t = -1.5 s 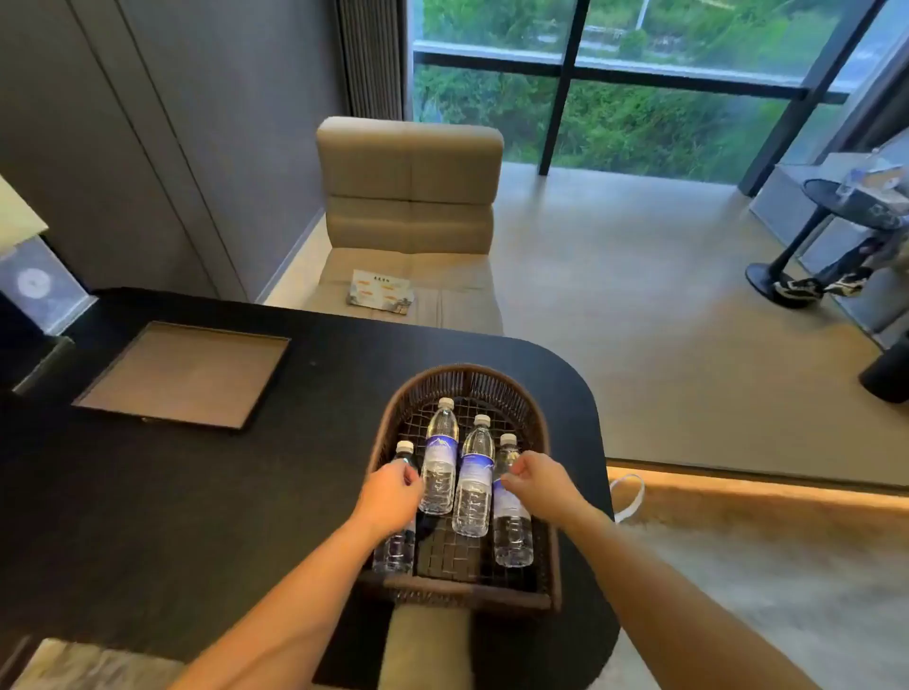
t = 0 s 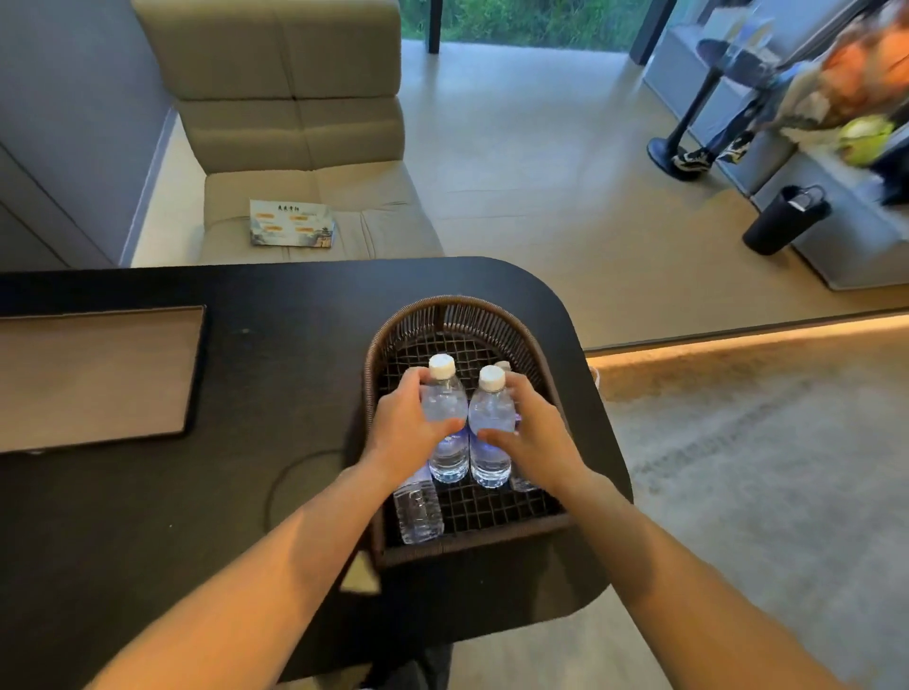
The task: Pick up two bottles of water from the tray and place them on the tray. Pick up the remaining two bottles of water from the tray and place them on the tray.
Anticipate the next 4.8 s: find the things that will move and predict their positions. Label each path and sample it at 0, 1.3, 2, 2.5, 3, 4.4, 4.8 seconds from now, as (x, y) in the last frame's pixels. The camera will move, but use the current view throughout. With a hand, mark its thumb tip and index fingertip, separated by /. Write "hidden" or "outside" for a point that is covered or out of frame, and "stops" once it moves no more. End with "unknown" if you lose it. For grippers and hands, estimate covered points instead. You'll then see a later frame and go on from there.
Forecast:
clear water bottle with blue label: (446, 420) outside outside outside outside stops
clear water bottle with blue label: (491, 427) (23, 378) outside outside stops
clear water bottle with blue label: (415, 491) (415, 491) (415, 491) (415, 491) (415, 491) (414, 469) (433, 471)
clear water bottle with blue label: (520, 448) (520, 448) (520, 448) (520, 448) (520, 448) (515, 429) (478, 437)
left hand: (464, 425)/(440, 382) outside outside outside outside (440, 435)/(395, 418) (454, 424)/(427, 421)
right hand: (476, 431)/(492, 377) outside/(4, 325) outside outside (9, 341)/(61, 304) (486, 419)/(516, 400) (459, 411)/(479, 405)

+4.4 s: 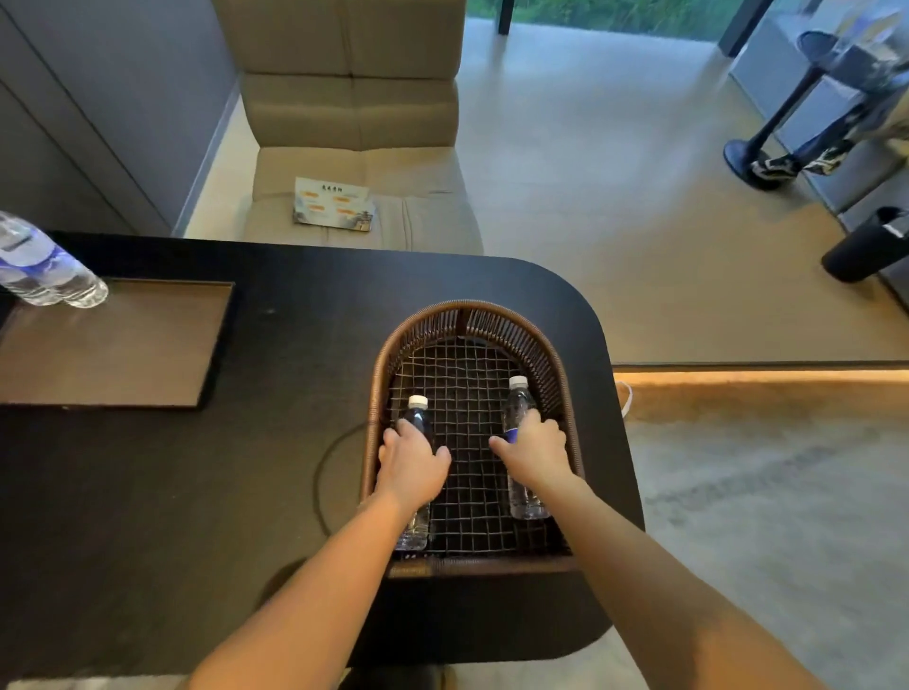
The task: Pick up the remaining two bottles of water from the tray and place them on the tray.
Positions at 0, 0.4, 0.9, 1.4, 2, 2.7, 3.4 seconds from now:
clear water bottle with blue label: (413, 477) (433, 480) (429, 477) (409, 486) (112, 468) outside outside
clear water bottle with blue label: (524, 450) (485, 446) (496, 449) (484, 469) (215, 437) outside outside
left hand: (442, 447)/(400, 422) (460, 437)/(433, 428) (454, 445)/(430, 422) (430, 485)/(410, 446) (121, 461)/(84, 416) outside outside
right hand: (493, 437)/(529, 420) (467, 423)/(490, 418) (483, 439)/(501, 415) (465, 477)/(488, 421) (185, 454)/(210, 386) outside outside/(1, 255)

